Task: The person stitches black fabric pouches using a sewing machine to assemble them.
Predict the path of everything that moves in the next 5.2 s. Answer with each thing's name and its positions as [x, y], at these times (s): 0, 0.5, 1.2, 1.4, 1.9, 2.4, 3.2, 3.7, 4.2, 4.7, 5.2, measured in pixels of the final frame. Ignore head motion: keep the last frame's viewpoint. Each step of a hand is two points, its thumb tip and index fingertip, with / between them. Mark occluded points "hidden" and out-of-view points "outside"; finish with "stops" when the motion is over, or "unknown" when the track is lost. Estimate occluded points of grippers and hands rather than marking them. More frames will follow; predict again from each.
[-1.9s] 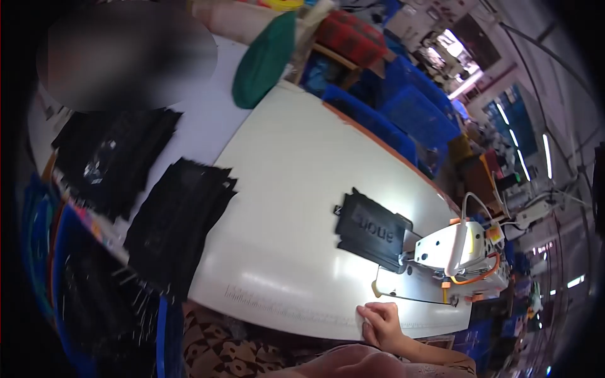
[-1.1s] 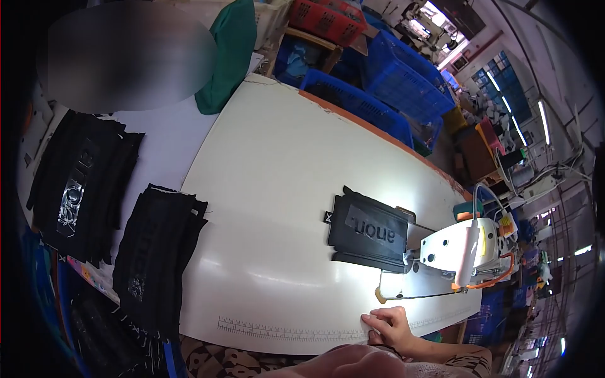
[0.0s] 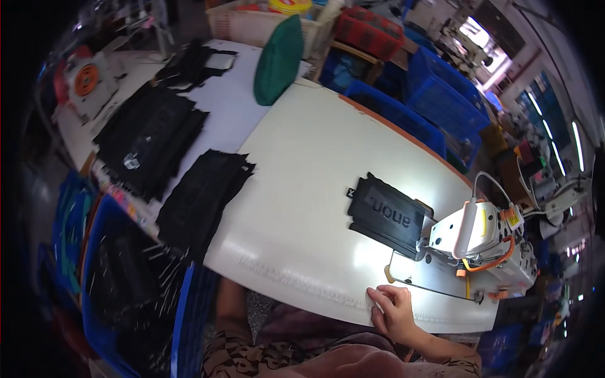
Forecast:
orange spiral notebook: hidden [256, 344] [347, 359] [332, 325] [331, 314] [332, 282] [303, 289] [296, 282] [292, 269] stops
black and grey pen: hidden hidden [338, 337] [290, 322] [289, 307] [314, 224] [364, 322] [293, 255] [295, 260] stops
black pen cap: hidden hidden [334, 321] [271, 307] [270, 291] [296, 207] [294, 331] [274, 306] stops
left hand: [279, 241]/[278, 234] [231, 334]/[227, 318] [317, 312]/[343, 300] [277, 298]/[306, 285] [271, 334]/[264, 305] [276, 295]/[249, 258] [296, 340]/[281, 331] [276, 306]/[267, 283] [273, 301]/[268, 278] stops
right hand: [376, 311]/[370, 294] [365, 336]/[362, 332] outside/[373, 343] [407, 301]/[391, 291] [346, 272]/[352, 257] [319, 234]/[315, 233] [354, 319]/[356, 317] [266, 263]/[267, 259] [267, 258]/[277, 255] stops

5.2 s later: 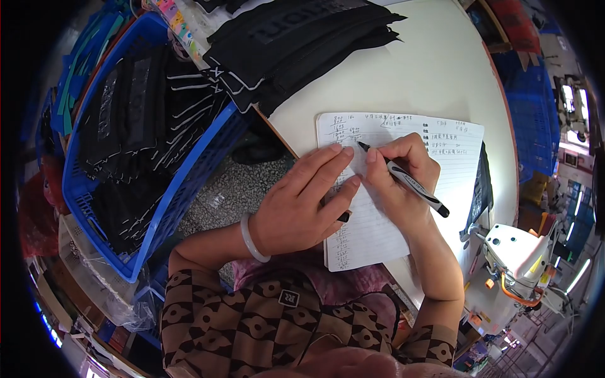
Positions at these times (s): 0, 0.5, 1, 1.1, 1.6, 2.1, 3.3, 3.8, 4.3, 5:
black and grey pen: [404, 179] [404, 177] [397, 183] [395, 183] [402, 184] [400, 181] [404, 182] [405, 180] [440, 181] [419, 306]
black pen cap: [343, 216] [343, 217] [343, 216] [343, 216] [343, 216] [343, 216] [342, 216] [342, 216] [298, 226] [364, 290]
left hand: [332, 217]/[354, 179] [332, 217]/[353, 180] [333, 218]/[352, 180] [333, 217]/[352, 180] [332, 219]/[353, 180] [331, 219]/[352, 182] [335, 219]/[354, 179] [336, 219]/[353, 180] [313, 245]/[325, 225] [363, 291]/[355, 286]
right hand: [366, 154]/[381, 159] [368, 152]/[383, 157] [359, 159]/[375, 163] [356, 160]/[373, 163] [366, 159]/[383, 164] [361, 158]/[378, 161] [367, 158]/[383, 163] [371, 154]/[387, 161] [407, 159]/[412, 160] [394, 303]/[407, 298]

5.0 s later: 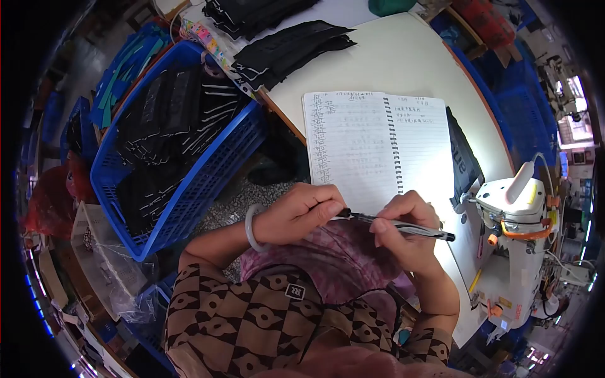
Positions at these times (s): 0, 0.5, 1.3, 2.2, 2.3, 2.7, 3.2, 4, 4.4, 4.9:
orange spiral notebook: [392, 151] [392, 151] [388, 154] [381, 155] [382, 157] [386, 146] [302, 220] hidden hidden hidden
black and grey pen: [399, 226] [374, 236] [383, 116] [371, 123] [369, 129] [386, 132] hidden hidden hidden hidden
black pen cap: [342, 213] [339, 225] [378, 94] [366, 103] [364, 107] [381, 108] hidden hidden hidden hidden
left hand: [339, 206]/[335, 213] [360, 230]/[345, 231] [350, 107]/[349, 93] [353, 93]/[348, 96] [350, 94]/[345, 94] [278, 145]/[282, 138] [281, 235]/[291, 223] [341, 123]/[342, 116] [318, 153]/[323, 143] [314, 51]/[308, 23]
right hand: [372, 222]/[383, 215] [382, 244]/[391, 235] [385, 119]/[382, 132] [370, 128]/[380, 136] [375, 153]/[388, 155] [380, 212]/[395, 180] [339, 252]/[348, 235] [392, 202]/[393, 188] [391, 193]/[387, 185] [386, 205]/[383, 200]

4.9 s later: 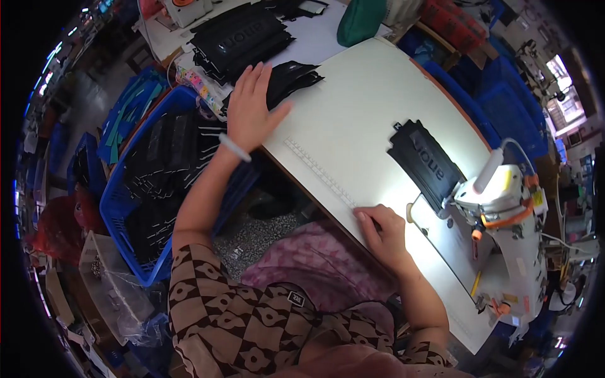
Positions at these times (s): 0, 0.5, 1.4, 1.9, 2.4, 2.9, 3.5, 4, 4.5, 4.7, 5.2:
black fabric pouch with logo: [426, 163] [426, 163] [426, 163] [426, 163] [426, 163] [426, 163] [426, 163] [426, 163] [455, 168] [460, 166] [467, 175]
black fabric pouch with logo: [241, 38] [232, 38] [387, 226] [405, 248] [378, 275] [364, 289] [369, 292] [385, 246] [389, 237] stops
black fabric pouch panel: [282, 81] [282, 81] [345, 112] [284, 76] [281, 83] stops
left hand: [281, 92]/[273, 69] [218, 66]/[217, 55] [335, 134]/[341, 124] [279, 89]/[279, 70] [375, 261]/[396, 231] [360, 284]/[374, 278] [380, 294]/[381, 285] [425, 226]/[429, 210] [440, 188]/[445, 181] [439, 187]/[445, 177] [415, 240]/[433, 224]
right hand: [360, 217]/[357, 213] [369, 217]/[365, 209] [404, 231]/[401, 219] [432, 252]/[427, 239] [398, 282]/[400, 272] [379, 298]/[392, 290] [387, 298]/[392, 291] [419, 251]/[432, 235] [420, 239]/[433, 222] [422, 237]/[434, 220] [435, 239]/[439, 228]

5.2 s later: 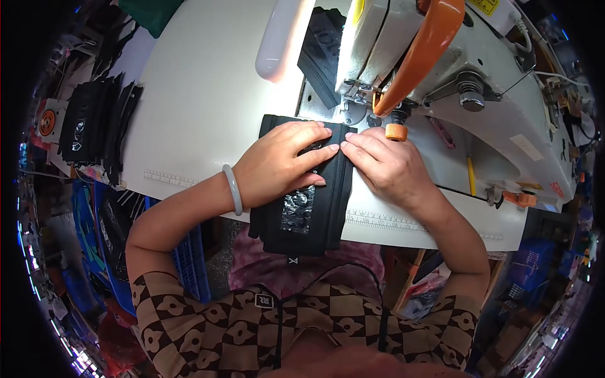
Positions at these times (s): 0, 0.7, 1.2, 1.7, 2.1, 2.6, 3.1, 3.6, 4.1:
black fabric pouch with logo: [322, 52] [322, 52] [322, 52] [322, 52] [286, 17] [326, 22] [277, 17] [211, 30] [211, 30]
black fabric pouch with logo: [302, 187] [310, 173] [310, 169] [315, 149] [318, 141] [322, 140] [322, 140] [314, 134] [316, 132]
pink thread snips: [441, 132] [441, 132] [441, 132] [441, 132] [440, 137] [423, 156] [399, 181] [370, 209] [367, 218]
left hand: [320, 183]/[333, 147] [325, 164]/[339, 129] [327, 159]/[340, 125] [329, 135]/[334, 109] [325, 78]/[327, 61] [345, 43]/[339, 29] [254, 26]/[261, 12] [316, 203]/[332, 187] [313, 208]/[329, 195]
right hand: [357, 161]/[350, 145] [369, 141]/[353, 125] [369, 145]/[353, 131] [368, 138]/[356, 124] [437, 130]/[440, 120] unknown

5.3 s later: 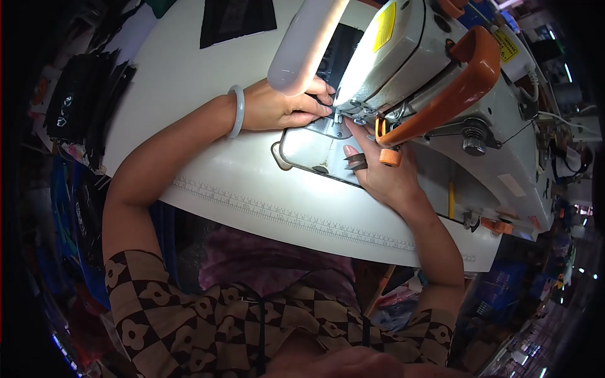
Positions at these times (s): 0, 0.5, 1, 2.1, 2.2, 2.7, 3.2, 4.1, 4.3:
black fabric pouch with logo: [326, 64] [317, 68] [266, 131] [269, 92] [270, 91] [268, 95] [277, 167] [298, 161] [302, 144]
pink thread snips: [359, 162] [362, 163] [364, 164] [358, 168] [358, 168] [359, 167] [357, 168] [358, 177] [355, 190]
left hand: [311, 120]/[322, 114] [319, 103]/[330, 94] [315, 150]/[331, 128] [311, 124]/[327, 119] [310, 123]/[326, 117] [309, 121]/[327, 114] [315, 139]/[329, 123] [308, 207]/[320, 166] [313, 189]/[323, 148]
right hand: [350, 154]/[352, 127] [353, 151]/[353, 126] [355, 152]/[345, 128] [367, 164]/[346, 134] [364, 162]/[346, 134] [361, 153]/[347, 130] [363, 155]/[348, 133] [371, 164]/[344, 146] [361, 175]/[342, 162]

